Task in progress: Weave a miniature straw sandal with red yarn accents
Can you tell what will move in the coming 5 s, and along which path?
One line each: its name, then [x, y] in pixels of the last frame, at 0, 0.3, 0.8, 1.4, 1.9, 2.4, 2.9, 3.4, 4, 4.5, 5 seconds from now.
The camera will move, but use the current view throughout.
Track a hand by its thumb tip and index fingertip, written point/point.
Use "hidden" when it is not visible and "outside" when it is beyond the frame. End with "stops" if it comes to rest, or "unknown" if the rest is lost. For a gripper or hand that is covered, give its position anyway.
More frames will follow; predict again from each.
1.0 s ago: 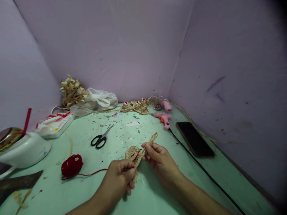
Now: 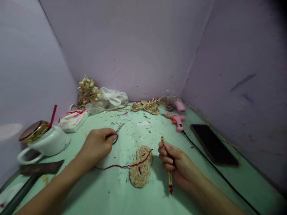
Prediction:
black-handled scissors: [117, 131] [115, 133] [114, 129] [141, 160] [148, 164] [147, 161] [148, 168] [144, 163] [114, 131] [111, 134] [111, 134]
braided straw cord with red tip: [169, 167] [164, 171] [164, 170] [166, 169] [167, 169] [164, 176] [159, 163] [149, 162] [167, 165] [175, 162] [173, 166]
braided straw cord with red tip: hidden hidden hidden hidden hidden hidden hidden hidden [164, 164] [158, 145] [158, 145]
left hand: [116, 136]/[118, 138] [111, 138]/[111, 136] [109, 137]/[113, 130] [139, 157]/[150, 167] [148, 172]/[156, 173] [141, 172]/[156, 173] [145, 194]/[154, 176] [147, 185]/[151, 169] [114, 134]/[114, 131] [140, 157]/[142, 162] [143, 148]/[144, 151]
right hand: [162, 143]/[160, 146] [156, 148]/[154, 151] [158, 147]/[154, 150] [159, 144]/[155, 149] [160, 144]/[155, 151] [154, 153]/[156, 170] [153, 154]/[153, 169] [149, 160]/[153, 176] [156, 143]/[154, 148] [166, 137]/[164, 139] [159, 143]/[158, 147]

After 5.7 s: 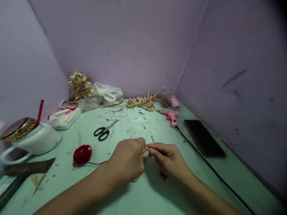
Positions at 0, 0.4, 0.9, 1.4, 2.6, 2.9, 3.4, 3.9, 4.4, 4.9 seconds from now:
red yarn ball with loose strand: [83, 155] [81, 155] [82, 155] [84, 158] stops
braided straw cord with red tip: [150, 150] [146, 155] [151, 155] [156, 167] [148, 160] [148, 158] [148, 175] [142, 174] [143, 171] [149, 178]
left hand: [143, 150]/[142, 155] [138, 154]/[140, 158] [146, 157]/[144, 163] [153, 145]/[151, 149] [140, 145]/[138, 146] [143, 150]/[143, 151] [141, 156]/[140, 156] [138, 157]/[139, 159] [139, 156]/[140, 158] [138, 159]/[141, 161]
right hand: [148, 149]/[142, 149] [149, 156]/[147, 161] [151, 151]/[150, 156] [156, 147]/[154, 153] [152, 143]/[151, 146] [149, 160]/[148, 156] [144, 159]/[145, 163] [141, 160]/[143, 163] [148, 152]/[146, 152] [140, 164]/[142, 162]

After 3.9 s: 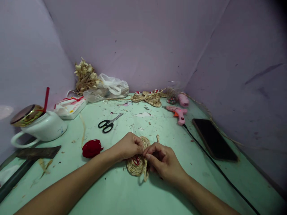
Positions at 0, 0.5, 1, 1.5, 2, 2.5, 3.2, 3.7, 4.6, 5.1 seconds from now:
braided straw cord with red tip: [145, 169] [146, 166] [153, 174] [151, 168] [146, 167] [144, 171] stops
left hand: [142, 152]/[143, 154] [143, 151]/[144, 153] [142, 154]/[145, 157] [142, 152]/[141, 156] [141, 151]/[140, 154] [140, 153]/[140, 156] [144, 153]/[140, 156] [138, 159]/[140, 161] [143, 155]/[140, 158] [140, 153]/[138, 159]
right hand: [146, 155]/[147, 158] [153, 148]/[151, 148] [144, 159]/[146, 158] [149, 154]/[149, 158] [154, 154]/[152, 159] [147, 153]/[148, 156] [148, 158]/[149, 162] [143, 153]/[148, 155] [147, 156]/[153, 156] [147, 157]/[144, 156]

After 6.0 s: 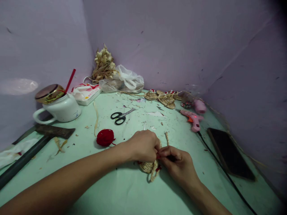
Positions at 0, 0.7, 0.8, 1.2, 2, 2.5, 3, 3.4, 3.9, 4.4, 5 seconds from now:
braided straw cord with red tip: [154, 169] [154, 170] [154, 170] [154, 171] [158, 171] [159, 171] [159, 170] [160, 169] [153, 169] [154, 169] [153, 183]
right hand: [160, 157]/[160, 159] [159, 156]/[160, 157] [160, 157]/[160, 157] [160, 156]/[163, 158] [159, 156]/[158, 160] [160, 157]/[158, 160] [159, 157]/[158, 158] [159, 156]/[158, 160] [158, 156]/[158, 156] [160, 161]/[160, 160] [172, 193]/[189, 213]

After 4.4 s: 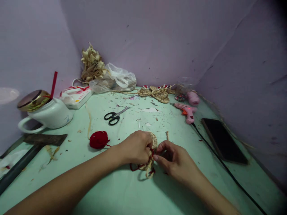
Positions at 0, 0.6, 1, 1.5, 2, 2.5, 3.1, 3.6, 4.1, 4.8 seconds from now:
braided straw cord with red tip: [149, 166] [149, 180] [151, 179] [155, 180] [156, 179] [159, 179] [153, 177] [148, 172] [151, 172] [154, 174]
left hand: [146, 150]/[150, 154] [146, 149]/[147, 153] [147, 149]/[149, 153] [148, 148]/[152, 154] [148, 148]/[150, 152] [147, 148]/[150, 152] [147, 145]/[155, 150] [146, 150]/[150, 150] [148, 146]/[148, 146] [153, 141]/[147, 145]
right hand: [155, 157]/[155, 156] [167, 187]/[185, 205] [153, 152]/[151, 151] [155, 152]/[152, 152] [154, 147]/[152, 152] [154, 151]/[152, 153] [155, 150]/[152, 152] [156, 150]/[153, 153] [154, 149]/[151, 149] [154, 150]/[152, 152]

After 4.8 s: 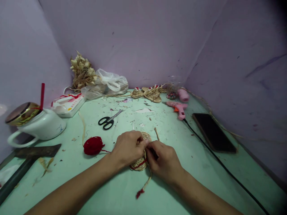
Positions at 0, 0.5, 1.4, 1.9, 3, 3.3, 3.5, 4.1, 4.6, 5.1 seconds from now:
black-handled scissors: [110, 120] [110, 120] [110, 120] [110, 120] [110, 120] [110, 120] [110, 120] [110, 120] [104, 112] [154, 169]
red yarn ball with loose strand: [93, 146] [94, 146] [94, 146] [94, 146] [90, 148] [89, 148] [89, 149] [95, 152] [89, 148] [90, 147]
braided straw cord with red tip: [149, 173] [150, 171] [147, 169] [149, 170] [145, 170] [144, 164] [161, 161] [163, 155] [163, 154] [170, 149]
left hand: [146, 141]/[141, 146] [141, 136]/[136, 145] [141, 144]/[140, 151] [140, 144]/[137, 151] [149, 142]/[151, 152] [149, 138]/[152, 152] [155, 150]/[157, 147] [116, 122]/[120, 121] [104, 119]/[109, 111] [159, 162]/[160, 163]
right hand: [148, 150]/[146, 152] [148, 148]/[147, 150] [150, 147]/[146, 149] [152, 148]/[151, 153] [151, 140]/[152, 143] [149, 141]/[150, 141] [155, 136]/[155, 134] [156, 136]/[158, 131] [158, 133]/[161, 130] [170, 126]/[173, 125]

